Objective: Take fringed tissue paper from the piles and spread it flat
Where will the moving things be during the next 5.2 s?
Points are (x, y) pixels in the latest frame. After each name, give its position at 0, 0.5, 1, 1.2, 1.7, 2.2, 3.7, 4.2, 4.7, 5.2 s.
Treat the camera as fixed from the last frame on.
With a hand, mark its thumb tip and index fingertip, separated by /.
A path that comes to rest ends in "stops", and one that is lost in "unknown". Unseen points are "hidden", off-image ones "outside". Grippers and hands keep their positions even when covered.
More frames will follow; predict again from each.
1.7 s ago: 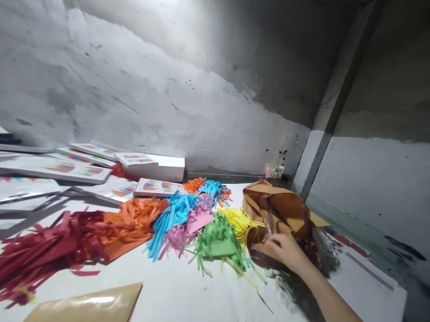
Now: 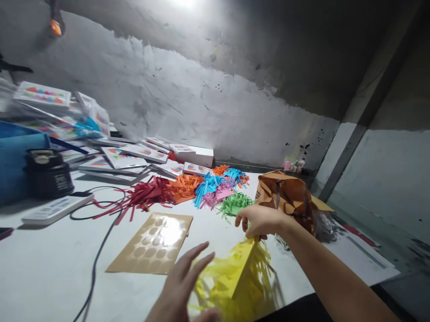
folded stack of yellow fringed tissue paper: (239, 273) (212, 270) (215, 288) (214, 283) (216, 280) (219, 285) (223, 200) (252, 189) (251, 192) (251, 192)
yellow fringed tissue sheets: hidden hidden hidden hidden hidden hidden hidden hidden (268, 271) (229, 277)
left hand: (215, 310)/(213, 261) (209, 277)/(216, 295) (208, 285)/(211, 312) (211, 285)/(217, 307) (211, 287)/(221, 300) (214, 286)/(216, 309) (217, 175)/(215, 177) (257, 187)/(256, 185) (259, 261)/(269, 254) (224, 275)/(226, 237)
right hand: (251, 235)/(237, 231) (220, 297)/(211, 283) (219, 291)/(218, 297) (222, 295)/(210, 291) (224, 294)/(216, 291) (227, 289)/(228, 297) unknown

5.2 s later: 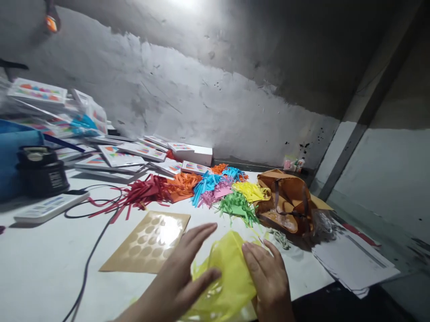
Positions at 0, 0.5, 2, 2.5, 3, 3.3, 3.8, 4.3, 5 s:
yellow fringed tissue sheets: (225, 277) (216, 286) hidden (201, 282) (201, 295) (198, 289) (198, 292) (203, 298) (197, 298)
right hand: (256, 268)/(242, 247) (251, 271)/(240, 250) (282, 236)/(279, 236) (209, 303)/(203, 311) (248, 280)/(254, 268) (211, 314)/(204, 304) (219, 280)/(217, 291) (220, 277)/(219, 287) (220, 278)/(219, 288)

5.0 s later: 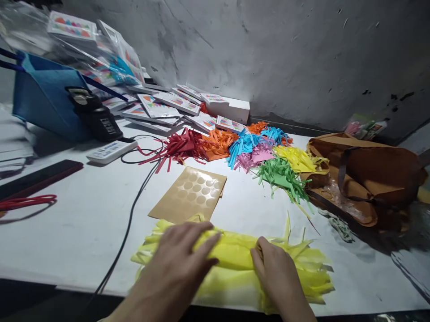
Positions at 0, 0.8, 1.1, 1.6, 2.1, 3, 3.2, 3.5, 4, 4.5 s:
yellow fringed tissue sheets: (235, 268) (235, 271) (238, 275) (233, 271) (239, 276) (230, 270) (229, 270) (238, 272) (244, 273) (236, 268)
left hand: (212, 250)/(221, 237) (226, 264)/(225, 273) (222, 248)/(220, 257) (229, 256)/(231, 263) (222, 250)/(221, 262) (222, 256)/(228, 264) (221, 254)/(226, 265) (222, 254)/(225, 264) (232, 252)/(230, 263) (229, 253)/(231, 260)
right hand: (258, 248)/(257, 258) (251, 274)/(242, 269) (263, 255)/(258, 261) (240, 265)/(234, 264) (260, 260)/(256, 268) (235, 259)/(232, 267) (239, 262)/(234, 269) (262, 257)/(254, 264) (257, 253)/(252, 260) (246, 261)/(237, 262)

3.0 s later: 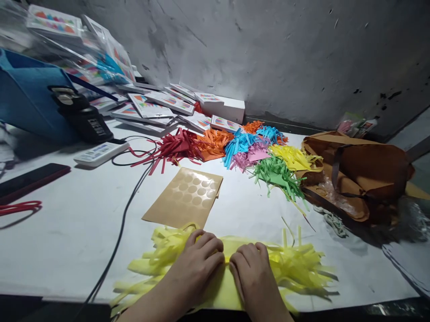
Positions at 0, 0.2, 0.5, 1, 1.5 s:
yellow fringed tissue sheets: (227, 271) (226, 271) (235, 272) (241, 273) (233, 268)
left hand: (219, 257)/(225, 265) (218, 255)/(223, 266) (219, 255)/(222, 265) (229, 253)/(227, 264) (226, 253)/(228, 261)
right hand: (232, 260)/(229, 268) (236, 263)/(231, 269) (258, 256)/(251, 263) (254, 252)/(249, 260) (243, 261)/(234, 262)

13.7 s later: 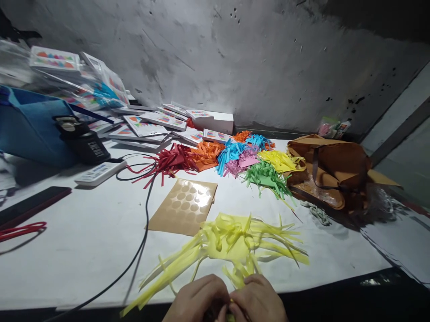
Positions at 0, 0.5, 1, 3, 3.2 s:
yellow fringed tissue sheets: (227, 240) (227, 240) (229, 241) (233, 263) (236, 262)

